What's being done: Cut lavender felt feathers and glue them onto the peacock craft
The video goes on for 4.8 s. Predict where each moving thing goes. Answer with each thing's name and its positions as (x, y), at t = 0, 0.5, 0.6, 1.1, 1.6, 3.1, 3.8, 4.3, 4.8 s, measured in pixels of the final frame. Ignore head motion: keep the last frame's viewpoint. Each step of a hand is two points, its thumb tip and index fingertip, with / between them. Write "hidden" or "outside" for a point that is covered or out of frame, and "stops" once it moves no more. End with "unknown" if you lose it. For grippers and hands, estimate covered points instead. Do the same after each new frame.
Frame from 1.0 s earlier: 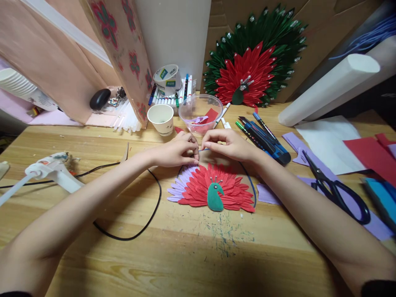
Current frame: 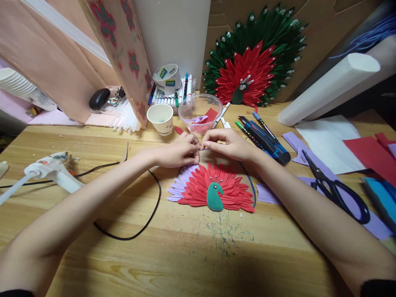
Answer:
red and lavender felt peacock craft: (213, 184) (213, 185) (213, 185) (213, 184) (213, 185) (212, 182) (209, 181) (226, 168) (247, 149)
left hand: (201, 162)/(197, 163) (201, 162)/(199, 162) (201, 160)/(198, 161) (199, 163)/(198, 161) (197, 163)/(199, 159) (183, 204)/(172, 167) (182, 167)/(176, 173) (186, 139)/(186, 146) (204, 147)/(198, 152)
right hand: (204, 146)/(204, 150) (203, 145)/(204, 151) (203, 146)/(204, 151) (203, 146)/(203, 152) (203, 146)/(204, 153) (271, 181)/(265, 176) (270, 185)/(257, 177) (288, 195)/(282, 197) (307, 182)/(293, 183)

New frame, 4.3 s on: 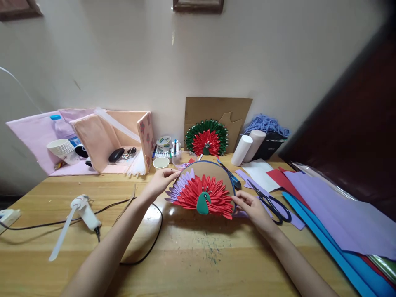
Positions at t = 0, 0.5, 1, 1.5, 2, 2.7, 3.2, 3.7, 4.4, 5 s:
red and lavender felt peacock craft: (204, 189) (214, 178) (199, 197) (191, 197) stops
black scissors: (270, 204) (270, 204) (270, 204) (270, 204) (270, 204) (270, 204) (268, 202) (265, 200) (277, 192) (241, 206)
creased lavender felt sheet: (242, 213) (242, 213) (242, 213) (241, 206) (252, 180) (247, 209) (251, 182) (235, 177) (225, 164) (217, 160)
left hand: (182, 172)/(181, 178) (190, 176)/(188, 182) (185, 181)/(180, 187) (200, 191)/(201, 190) (250, 185)/(248, 190) (243, 198)/(239, 199) (255, 189)/(246, 185) (239, 182)/(238, 183) (235, 165)/(232, 169) (226, 161)/(222, 164)
right hand: (232, 197)/(234, 202) (239, 190)/(239, 195) (236, 194)/(232, 196) (250, 204)/(246, 200) (253, 189)/(258, 188) (252, 205)/(248, 201) (256, 188)/(256, 185) (269, 205)/(267, 200) (267, 187)/(271, 190) (252, 195)/(230, 207)

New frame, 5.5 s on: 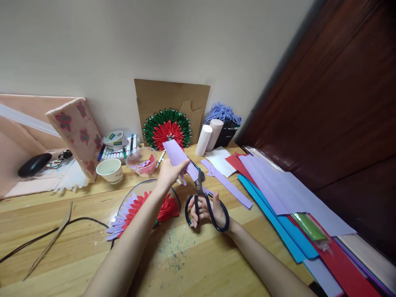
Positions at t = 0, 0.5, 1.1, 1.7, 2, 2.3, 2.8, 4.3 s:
black scissors: (203, 200) (204, 199) (204, 205) (202, 207) (203, 207) (202, 210) (203, 208) (204, 220)
creased lavender felt sheet: (180, 158) (180, 160) (176, 160) (180, 163) (180, 163) (181, 163) (180, 164) (192, 185)
left hand: (190, 160)/(186, 168) (190, 161)/(187, 168) (186, 162)/(181, 163) (190, 167)/(184, 168) (188, 167)/(184, 166) (188, 168)/(184, 167) (190, 170)/(186, 168) (192, 194)/(181, 190)
right hand: (218, 191)/(189, 207) (220, 191)/(194, 206) (209, 203)/(196, 212) (212, 203)/(193, 215) (206, 205)/(194, 215) (206, 208)/(194, 218) (213, 205)/(195, 216) (211, 224)/(199, 232)

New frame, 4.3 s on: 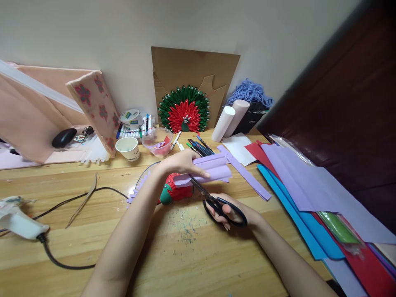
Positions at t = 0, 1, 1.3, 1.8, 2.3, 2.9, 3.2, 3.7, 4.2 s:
black scissors: (217, 204) (223, 187) (225, 186) (226, 186) (226, 185) (227, 185) (227, 185) (228, 182) (236, 172)
creased lavender felt sheet: (209, 168) (233, 158) stops
small lavender felt feather: (182, 179) (207, 148) (210, 150) (208, 150) (215, 153) (216, 154) stops
left hand: (208, 177)/(196, 173) (213, 148)/(208, 154) (214, 153)/(210, 157) (211, 153)/(209, 156) (216, 158)/(215, 160) (216, 158)/(214, 159) (216, 158)/(214, 160) (215, 159)/(213, 160) (219, 156)/(218, 156)
right hand: (229, 209)/(213, 214) (233, 186)/(214, 193) (239, 187)/(214, 192) (234, 189)/(215, 192) (240, 189)/(214, 191) (240, 188)/(214, 190) (236, 190)/(215, 190) (228, 185)/(218, 187) (233, 173)/(237, 175)

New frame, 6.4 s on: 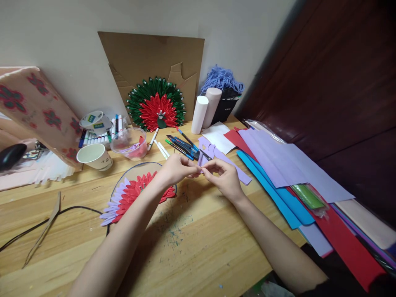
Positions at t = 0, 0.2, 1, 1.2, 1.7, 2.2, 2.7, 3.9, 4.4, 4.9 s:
left hand: (200, 171)/(200, 174) (201, 171)/(201, 173) (205, 168)/(207, 167) (203, 168)/(205, 166) (201, 169)/(205, 169) (197, 164)/(197, 164) (204, 171)/(205, 171) (200, 169)/(201, 173) (202, 168)/(207, 167) (203, 169)/(202, 172)
right hand: (202, 170)/(202, 169) (203, 170)/(203, 170) (207, 167)/(207, 165) (206, 167)/(205, 165) (207, 170)/(206, 168) (209, 167)/(209, 166) (208, 169)/(206, 169) (204, 169)/(204, 168) (204, 166)/(204, 167) (205, 167)/(204, 164)

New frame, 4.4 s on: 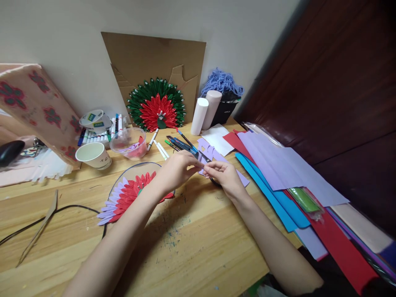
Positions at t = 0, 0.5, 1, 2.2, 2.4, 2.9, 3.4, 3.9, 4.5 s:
left hand: (201, 169)/(205, 168) (202, 170)/(201, 173) (202, 171)/(201, 176) (202, 163)/(197, 170) (203, 164)/(197, 170) (205, 164)/(200, 167) (205, 163)/(200, 166) stops

